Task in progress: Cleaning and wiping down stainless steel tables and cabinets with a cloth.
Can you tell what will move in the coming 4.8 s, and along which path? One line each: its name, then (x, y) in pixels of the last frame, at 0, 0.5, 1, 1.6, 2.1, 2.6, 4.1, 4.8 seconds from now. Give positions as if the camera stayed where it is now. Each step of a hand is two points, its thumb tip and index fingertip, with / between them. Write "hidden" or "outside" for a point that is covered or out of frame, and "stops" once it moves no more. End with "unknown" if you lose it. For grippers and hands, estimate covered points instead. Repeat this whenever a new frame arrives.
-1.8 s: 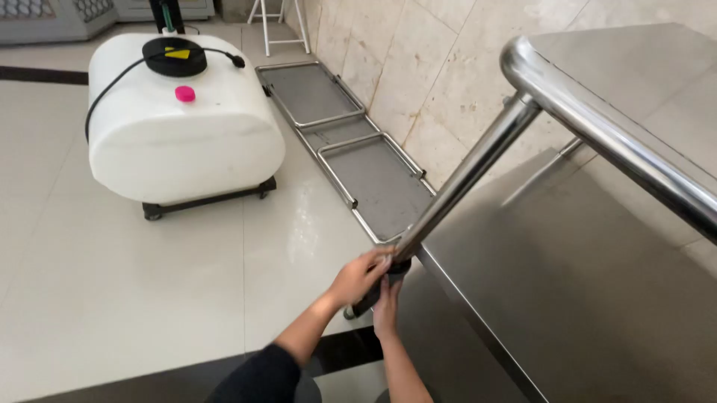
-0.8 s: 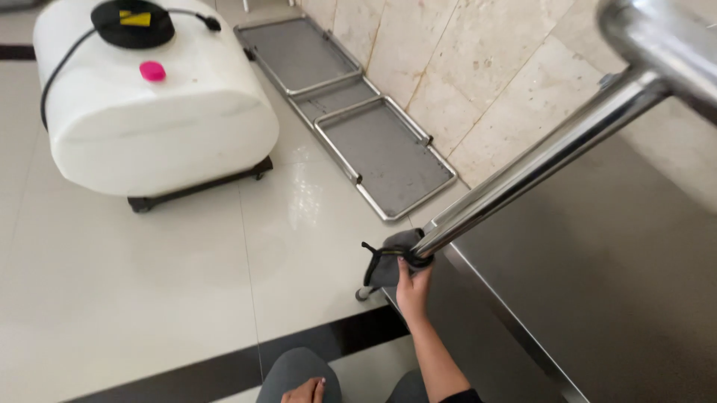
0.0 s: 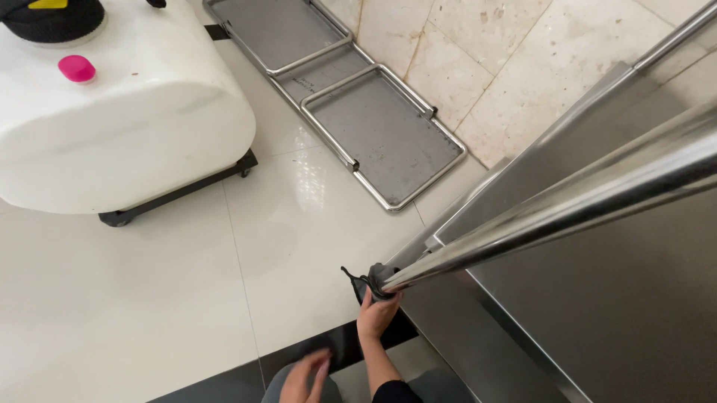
dark gray cleaning cloth: (373, 282) (356, 275) (338, 266) (321, 278) (319, 270) (355, 325) (469, 240) (422, 239)
left hand: (327, 361)/(325, 350) (468, 266)/(459, 214) (431, 251)/(417, 216) (410, 239)/(394, 206) (390, 247)/(373, 218) (316, 350)/(305, 304) (288, 400)/(303, 384) (415, 166)/(398, 128)
right hand: (368, 286)/(401, 285) (380, 286)/(396, 284) (374, 278)/(365, 269) (374, 265)/(355, 254) (386, 260)/(360, 254) (401, 290)/(375, 279) (426, 248)/(427, 228) (410, 221)/(455, 182)

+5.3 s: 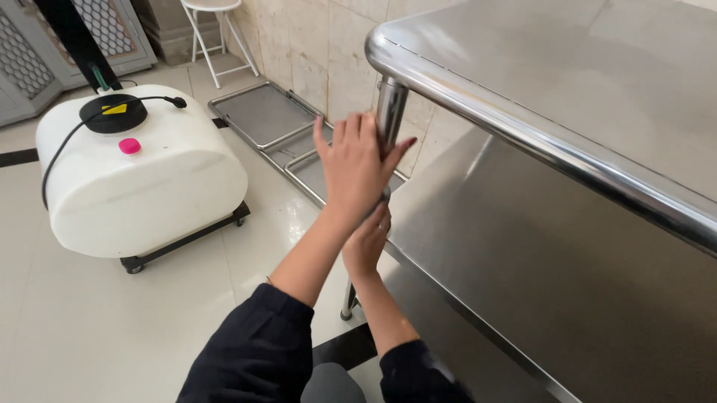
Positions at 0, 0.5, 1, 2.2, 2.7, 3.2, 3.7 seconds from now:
dark gray cleaning cloth: (384, 197) (375, 224) (436, 182) (402, 313) (448, 254) outside outside
left hand: (411, 140)/(379, 120) (387, 175)/(366, 147) (279, 352)/(282, 352) (363, 391)/(352, 384) (358, 385)/(352, 365) (498, 373)/(500, 342) outside
right hand: (347, 211)/(384, 194) (351, 231)/(388, 218) (419, 182)/(468, 183) (389, 318)/(389, 306) (436, 277)/(422, 256) outside outside

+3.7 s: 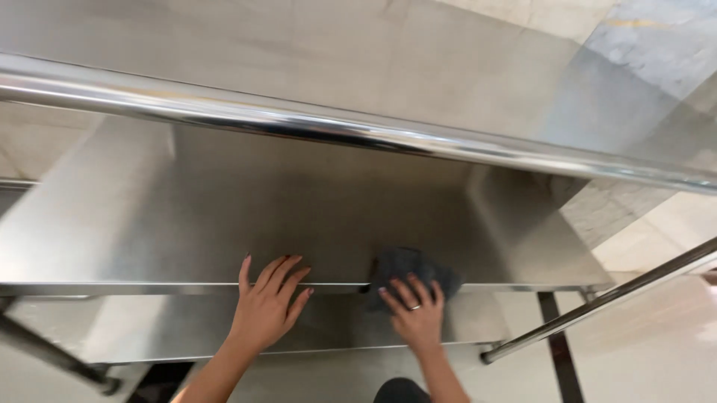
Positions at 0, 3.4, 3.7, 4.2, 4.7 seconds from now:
dark gray cleaning cloth: (410, 278) (543, 246) (545, 266) (534, 270) (622, 177)
right hand: (398, 308)/(384, 290) (538, 252)/(564, 234) (540, 271)/(568, 258) (529, 273)/(561, 262) (604, 186)/(662, 175)

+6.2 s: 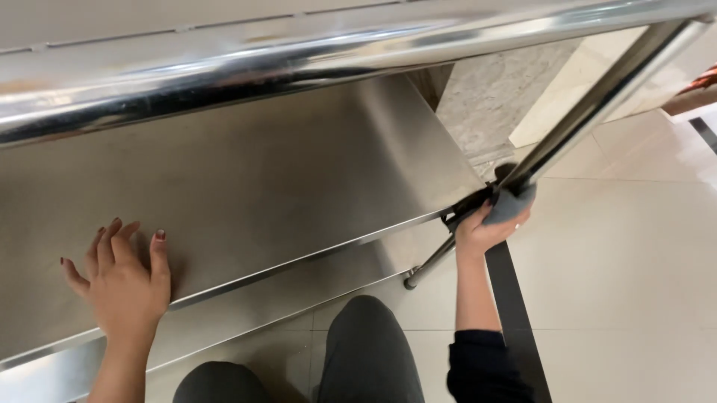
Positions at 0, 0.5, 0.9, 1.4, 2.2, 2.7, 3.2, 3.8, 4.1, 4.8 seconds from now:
dark gray cleaning cloth: (499, 201) (450, 268) (412, 293) (378, 251) (347, 277) (324, 274) (349, 285) (422, 256) (371, 267) (293, 320)
left hand: (156, 237)/(133, 234) (164, 259)/(134, 248) (156, 274)/(114, 261) (120, 324)/(55, 317) (80, 347)/(56, 346) (98, 294)/(81, 294) (208, 234)/(166, 205) (234, 189)/(208, 180) (222, 231)/(184, 214) outside
right hand: (487, 202)/(522, 195) (448, 267)/(474, 264) (413, 286)/(435, 284) (363, 263)/(361, 242) (314, 292)/(320, 270) (289, 290)/(294, 262) (320, 296)/(321, 272) (406, 267)/(406, 249) (356, 284)/(353, 262) (285, 341)/(272, 330)

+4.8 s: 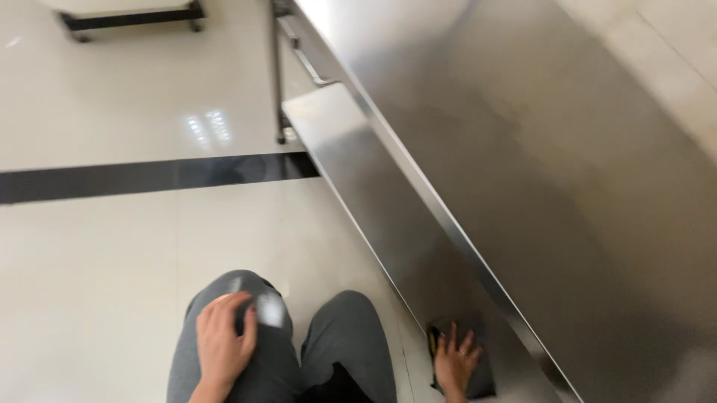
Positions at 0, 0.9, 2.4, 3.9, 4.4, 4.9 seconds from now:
dark gray cleaning cloth: (462, 358) (485, 365) (433, 277) (365, 147) (366, 114) (370, 143)
left hand: (249, 310)/(243, 297) (293, 278)/(292, 272) (329, 280)/(317, 261) unknown
right hand: (439, 348)/(446, 331) (464, 351)/(477, 341) (412, 270)/(421, 255) (344, 157)/(344, 136) (356, 125)/(344, 109) (365, 158)/(367, 153)

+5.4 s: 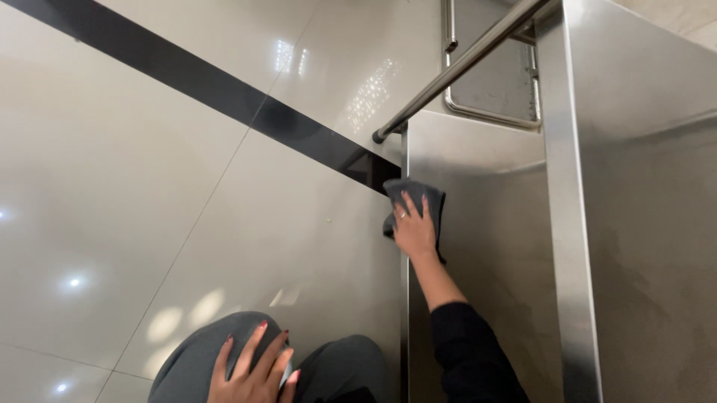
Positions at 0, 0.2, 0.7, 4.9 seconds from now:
dark gray cleaning cloth: (416, 215) (406, 268) (389, 283) outside
left hand: (293, 375)/(285, 353) (288, 371)/(283, 340) (274, 346)/(273, 323) unknown
right hand: (395, 227)/(398, 205) (384, 283)/(389, 272) (373, 289)/(374, 274) outside

